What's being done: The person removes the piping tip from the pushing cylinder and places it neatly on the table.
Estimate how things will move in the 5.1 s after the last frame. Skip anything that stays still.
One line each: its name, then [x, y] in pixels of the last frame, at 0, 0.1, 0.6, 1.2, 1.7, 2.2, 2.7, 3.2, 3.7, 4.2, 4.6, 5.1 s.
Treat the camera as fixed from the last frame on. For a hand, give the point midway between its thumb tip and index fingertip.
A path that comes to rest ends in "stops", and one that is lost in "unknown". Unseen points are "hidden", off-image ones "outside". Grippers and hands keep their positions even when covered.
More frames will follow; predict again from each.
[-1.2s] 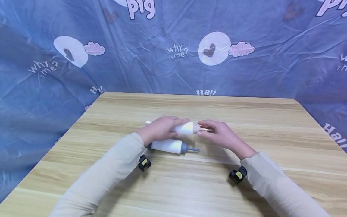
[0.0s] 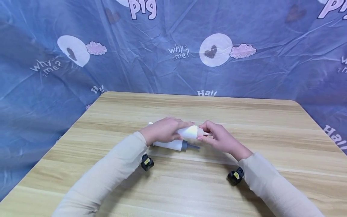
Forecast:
right hand: [202, 136] [202, 136] [202, 132] [202, 134] [201, 133] [201, 130] [201, 131] [202, 127] [201, 130] [201, 132] [201, 132] [203, 127]

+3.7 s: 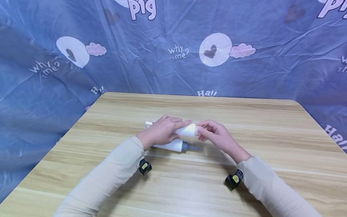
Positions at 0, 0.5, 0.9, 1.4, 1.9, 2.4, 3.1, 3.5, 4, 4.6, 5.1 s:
white piping cylinder with pink plunger: [181, 130] [180, 130] [180, 130] [181, 129] [178, 131] [179, 131] [177, 129] [174, 128] [175, 128] [173, 131] [171, 136]
white piping cylinder with grey tip: [168, 145] [168, 145] [168, 145] [168, 145] [168, 145] [168, 145] [168, 145] [168, 145] [168, 145] [165, 147] [164, 151]
left hand: [190, 131] [190, 131] [190, 131] [190, 130] [188, 132] [188, 131] [186, 130] [184, 128] [183, 127] [182, 132] [180, 138]

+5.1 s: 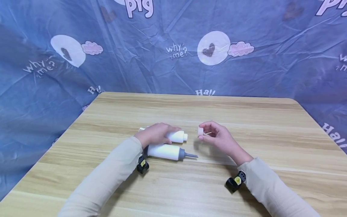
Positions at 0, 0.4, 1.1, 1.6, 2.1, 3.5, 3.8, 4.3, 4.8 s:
white piping cylinder with pink plunger: [171, 136] [171, 136] [171, 135] [171, 133] [171, 133] [172, 129] [167, 125] stops
left hand: [180, 137] [179, 138] [178, 136] [178, 134] [178, 134] [183, 129] [192, 130] [197, 133] [198, 136]

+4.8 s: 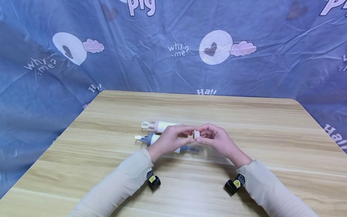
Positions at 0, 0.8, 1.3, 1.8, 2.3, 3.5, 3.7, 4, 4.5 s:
pink conical piping tip: hidden hidden [201, 137] [200, 136] [196, 136] [188, 138] [187, 138] [186, 138] [186, 135]
right hand: [200, 137] [200, 137] [202, 137] [207, 138] [204, 137] [201, 140] [201, 140] [200, 138] [194, 138]

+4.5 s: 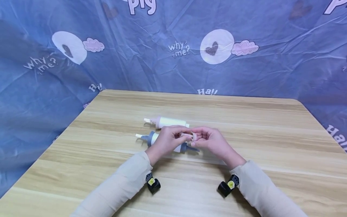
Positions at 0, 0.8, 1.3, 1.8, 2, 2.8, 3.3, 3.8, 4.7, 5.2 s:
pink screw collar ring: [194, 137] [200, 138] [214, 133] [238, 130] [245, 133] [253, 136] [251, 137] [251, 136] hidden hidden
pink conical piping tip: [187, 136] [191, 137] [201, 134] [213, 131] [217, 129] [228, 135] [227, 135] [226, 134] [220, 134] [220, 134]
left hand: [195, 135] [201, 138] [206, 135] [220, 132] [224, 131] [233, 136] [230, 136] [230, 135] [195, 131] [174, 142]
right hand: [195, 138] [202, 138] [218, 133] [243, 131] [247, 133] [255, 136] [252, 137] [252, 136] [242, 123] [229, 129]

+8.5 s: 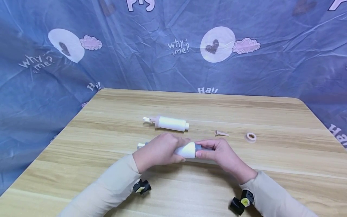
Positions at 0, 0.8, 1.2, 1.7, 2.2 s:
left hand: [191, 152] [193, 156] [193, 157] [194, 160] [193, 160]
right hand: [198, 150] [200, 154] [200, 156] [201, 160] [202, 162]

